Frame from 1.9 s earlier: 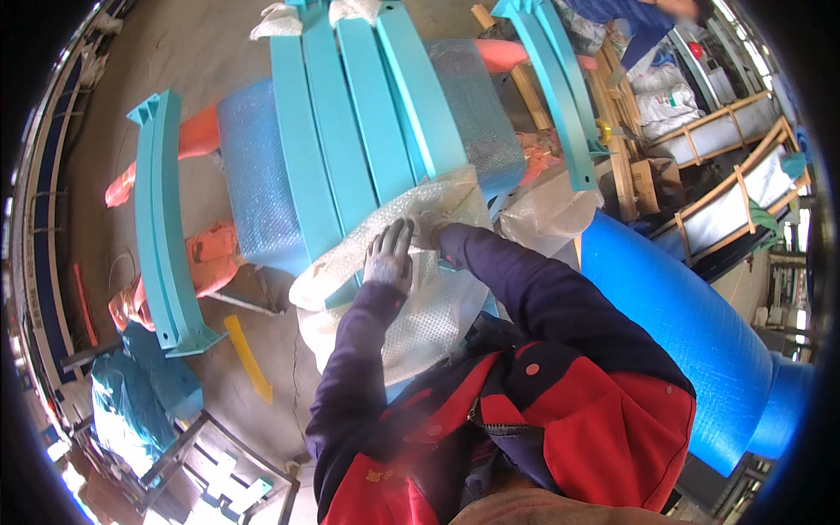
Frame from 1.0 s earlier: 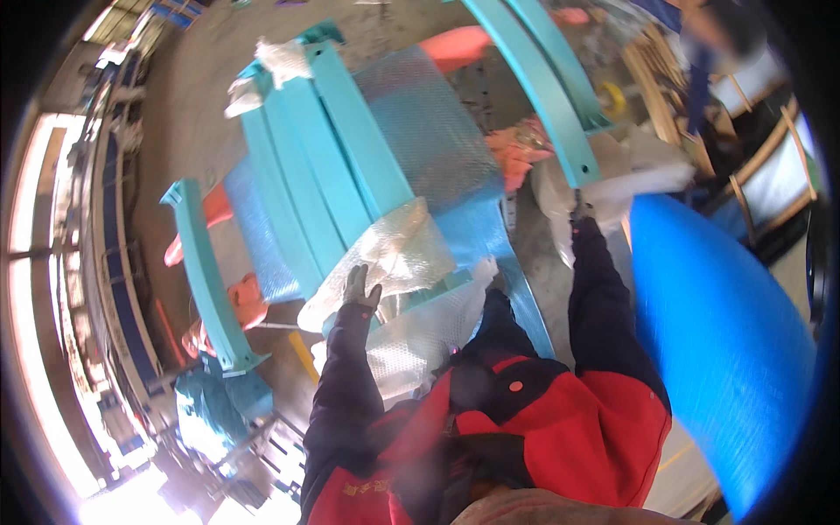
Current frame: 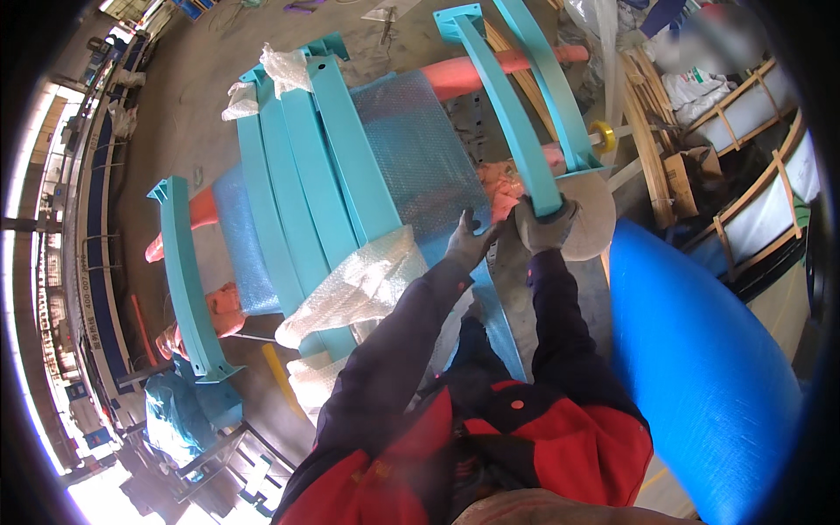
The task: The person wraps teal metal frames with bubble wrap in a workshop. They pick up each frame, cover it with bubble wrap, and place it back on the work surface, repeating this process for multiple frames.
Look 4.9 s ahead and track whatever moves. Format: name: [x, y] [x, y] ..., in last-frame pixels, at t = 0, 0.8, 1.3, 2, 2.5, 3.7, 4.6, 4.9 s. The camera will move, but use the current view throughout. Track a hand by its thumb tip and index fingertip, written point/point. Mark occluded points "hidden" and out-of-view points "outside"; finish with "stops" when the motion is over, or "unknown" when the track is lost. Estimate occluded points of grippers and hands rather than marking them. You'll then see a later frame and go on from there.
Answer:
teal metal beam with end plate: [512, 112] [453, 150] [345, 178] [293, 183] [304, 219] [269, 224] [276, 254] [276, 254]
long white bubble wrap strip: [357, 286] [357, 286] [357, 286] [357, 286] [357, 286] [357, 286] [341, 289] [325, 290]
left hand: [503, 228]/[472, 209] [474, 246]/[449, 230] [410, 326]/[377, 300] [373, 295]/[350, 279] [365, 298]/[349, 284] [359, 293]/[348, 280] [307, 331]/[292, 320] [278, 333]/[275, 325]
right hand: [523, 202]/[556, 194] [468, 129]/[467, 136] [379, 185]/[378, 188] [348, 208]/[358, 181] [399, 221]/[410, 196] [353, 248]/[346, 217] [430, 292]/[431, 269] [365, 377]/[360, 347]

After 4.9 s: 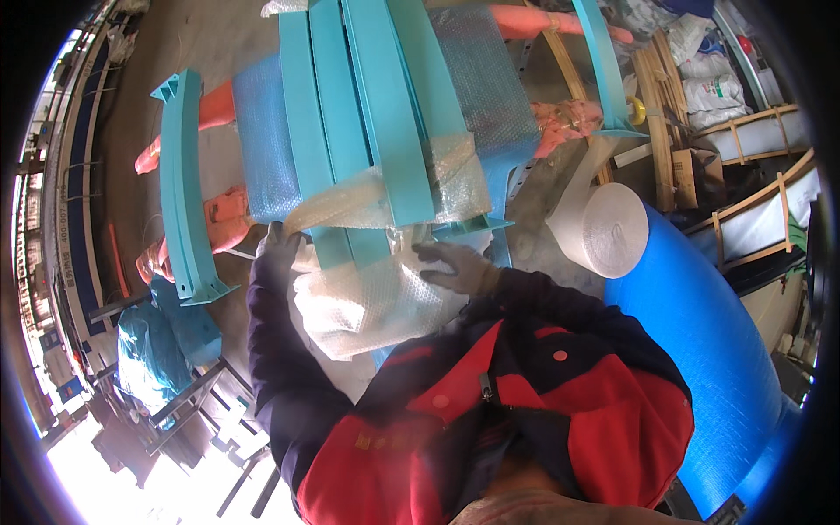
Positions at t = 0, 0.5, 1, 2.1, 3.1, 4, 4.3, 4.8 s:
long white bubble wrap strip: [339, 206] [353, 226] [388, 243] [401, 239] [396, 208] [583, 148] [556, 159] [578, 172]
left hand: [295, 240]/[292, 230] [317, 223]/[324, 188] [370, 324]/[380, 265] [423, 299]/[419, 275] [378, 234]/[408, 201] [411, 241]/[384, 221] [478, 274]/[493, 264] [409, 217]/[404, 179]
right hand: [423, 280]/[416, 247] [344, 300]/[328, 287] [465, 147]/[411, 165] [451, 261]/[440, 254] [451, 253]/[425, 233] [755, 175]/[759, 175] [532, 292]/[519, 246] [667, 194]/[673, 176]

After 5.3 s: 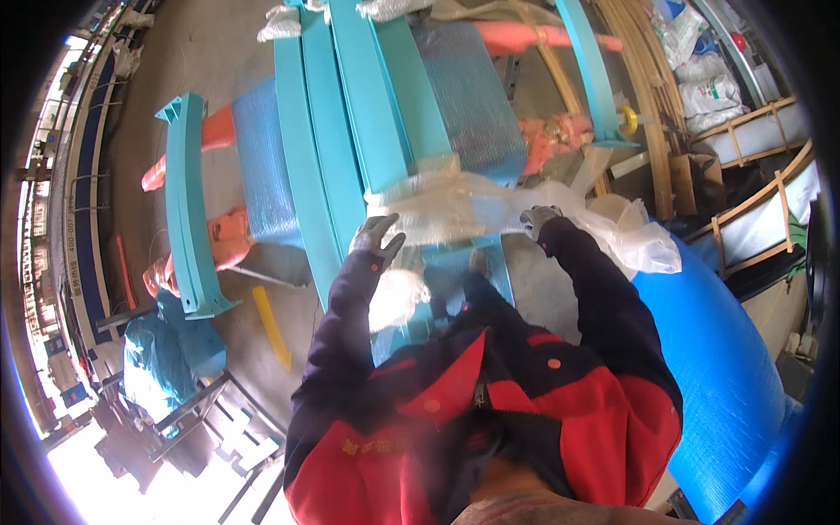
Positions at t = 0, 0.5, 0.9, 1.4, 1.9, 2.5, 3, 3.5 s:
long white bubble wrap strip: [512, 210] [533, 203] [534, 201] [537, 205] [536, 203] [527, 207] [528, 208] hidden
left hand: [399, 238]/[391, 215] [423, 205]/[372, 179] [423, 205]/[374, 179] [423, 203]/[374, 178] [424, 204]/[374, 178] [417, 207]/[370, 180] [410, 215]/[362, 185] unknown
right hand: [522, 228]/[520, 216] [444, 198]/[457, 166] [443, 197]/[456, 165] [443, 196]/[456, 164] [440, 198]/[455, 164] [550, 173]/[556, 168] [616, 139]/[613, 140] [609, 150]/[604, 147]

